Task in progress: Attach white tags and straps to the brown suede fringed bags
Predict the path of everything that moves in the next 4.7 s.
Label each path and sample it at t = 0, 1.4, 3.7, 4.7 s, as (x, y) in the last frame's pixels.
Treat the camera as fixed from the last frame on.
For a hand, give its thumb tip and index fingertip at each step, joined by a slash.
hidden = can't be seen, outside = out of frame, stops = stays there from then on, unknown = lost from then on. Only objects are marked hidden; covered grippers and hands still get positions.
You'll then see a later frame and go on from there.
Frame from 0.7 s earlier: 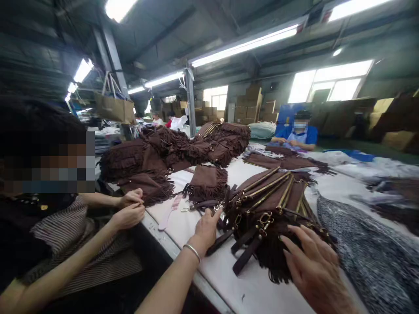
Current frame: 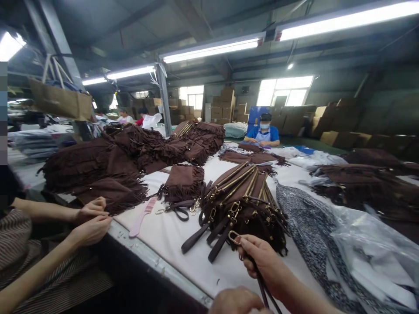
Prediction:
brown wrist strap with gold clasp: (257, 272) (253, 224) hidden hidden
brown wrist strap with gold clasp: (181, 211) (181, 211) (274, 296) (266, 260)
left hand: (258, 312)/(260, 297) (241, 222)/(246, 223) outside (249, 240)/(248, 253)
right hand: (239, 239)/(239, 246) (255, 224)/(248, 224) (244, 261)/(242, 264) (258, 256)/(254, 257)

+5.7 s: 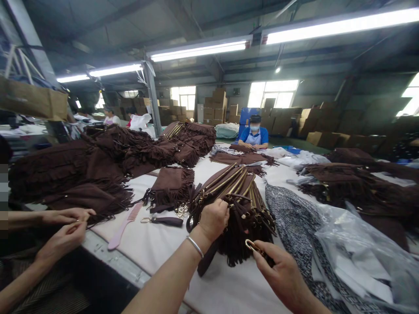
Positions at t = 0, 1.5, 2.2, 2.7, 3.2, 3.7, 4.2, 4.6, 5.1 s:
brown wrist strap with gold clasp: (263, 255) (255, 230) (217, 271) stops
brown wrist strap with gold clasp: (166, 221) (166, 221) (166, 221) (166, 221) (166, 221) (172, 231) (257, 288) (257, 271) (285, 289)
left hand: (227, 208)/(226, 211) (246, 223)/(246, 224) (256, 216)/(254, 213) (236, 216)/(245, 207) (240, 240)/(246, 226) (171, 237)/(177, 234) (258, 313)/(267, 307) (238, 251)/(240, 261) (244, 231)/(247, 234)
right hand: (254, 253)/(250, 248) (256, 227)/(250, 223) (244, 286)/(232, 274) (252, 227)/(248, 222) (249, 230)/(253, 238) (239, 248)/(241, 256) (237, 253)/(236, 262) (242, 262)/(242, 266) (260, 237)/(254, 230)

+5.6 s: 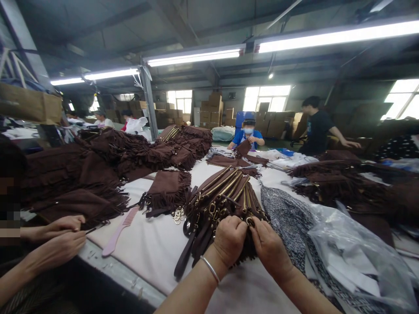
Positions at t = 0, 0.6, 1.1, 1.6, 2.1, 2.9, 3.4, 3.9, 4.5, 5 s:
brown wrist strap with gold clasp: (257, 232) (262, 260) (251, 260) (244, 260) (244, 260) (244, 260) (244, 260) hidden hidden hidden
brown wrist strap with gold clasp: hidden hidden hidden (169, 222) (187, 248) (252, 288) (272, 298) (296, 290) (278, 263) (265, 234)
left hand: (245, 227)/(244, 232) (244, 228)/(245, 236) (200, 235)/(203, 237) (179, 238)/(178, 238) (186, 269)/(187, 278) (242, 268)/(239, 283) (259, 272)/(253, 290) (273, 261)/(274, 261) (231, 211)/(233, 202) (244, 228)/(243, 213)
right hand: (252, 230)/(250, 218) (252, 239)/(249, 222) unknown

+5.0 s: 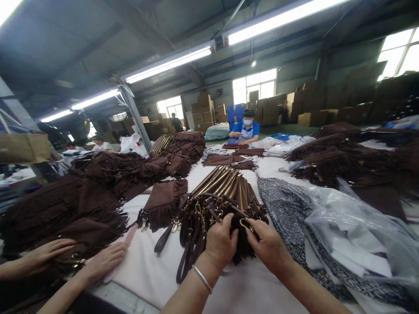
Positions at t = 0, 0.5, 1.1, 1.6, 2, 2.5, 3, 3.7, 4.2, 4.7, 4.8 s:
brown wrist strap with gold clasp: (255, 234) (247, 222) (247, 232) (244, 274) (237, 279) (225, 288) hidden hidden hidden hidden hidden
brown wrist strap with gold clasp: (164, 238) (164, 238) (164, 238) (164, 238) (173, 247) (253, 292) (255, 266) (268, 253) (266, 236) (281, 258) (280, 258)
left hand: (234, 231)/(232, 215) (235, 224)/(238, 223) (234, 228)/(238, 232) (194, 251)/(196, 251) (166, 260)/(169, 268) (207, 263)/(210, 269) (243, 252)/(243, 269) (230, 227)/(233, 221) (245, 224)/(242, 220) (244, 216)/(252, 210) (245, 220)/(246, 213)
right hand: (250, 229)/(244, 220) (243, 225)/(236, 221) (246, 234)/(238, 232) (245, 294)/(233, 273) unknown

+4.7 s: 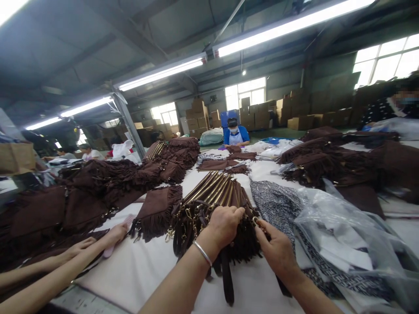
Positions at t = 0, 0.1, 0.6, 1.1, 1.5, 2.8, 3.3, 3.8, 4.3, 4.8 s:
brown wrist strap with gold clasp: (274, 260) (273, 259) (244, 221) (243, 229) (239, 222) (241, 265) (241, 265) (241, 265) hidden hidden
brown wrist strap with gold clasp: hidden hidden hidden hidden hidden (162, 234) (160, 254) (212, 304) (262, 291) (262, 274)
left hand: (237, 220)/(244, 213) (237, 224)/(238, 217) (235, 224)/(233, 226) (230, 222)/(231, 223) (229, 223)/(231, 223) (162, 248)/(166, 244) (157, 267)/(159, 271) (210, 306)/outside (238, 262)/(239, 278) (255, 264)/(255, 278)
right hand: (258, 227)/(254, 221) (256, 228)/(252, 222) (241, 220)/(238, 213) (242, 224)/(236, 224) (239, 216)/(233, 208) unknown

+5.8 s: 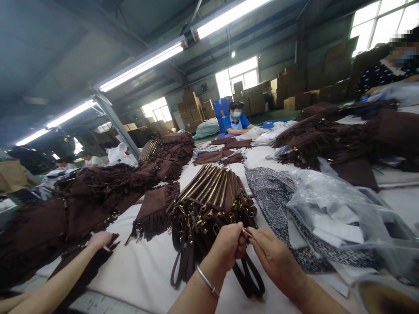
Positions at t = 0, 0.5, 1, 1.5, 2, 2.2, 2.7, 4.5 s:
brown wrist strap with gold clasp: (254, 241) (273, 274) (274, 272) (263, 260) (259, 257) (259, 256) (258, 256) hidden
left hand: (243, 221)/(243, 237) (245, 225)/(246, 240) (221, 228)/(221, 225) (221, 217)/(214, 210) (214, 207)/(214, 207) (230, 209)/(234, 204) (230, 220)/(225, 217) (163, 242)/(166, 245)
right hand: (253, 240)/(245, 230) (250, 237)/(243, 233) (254, 230)/(248, 225) (244, 223)/(239, 217) (243, 220)/(239, 215) stops

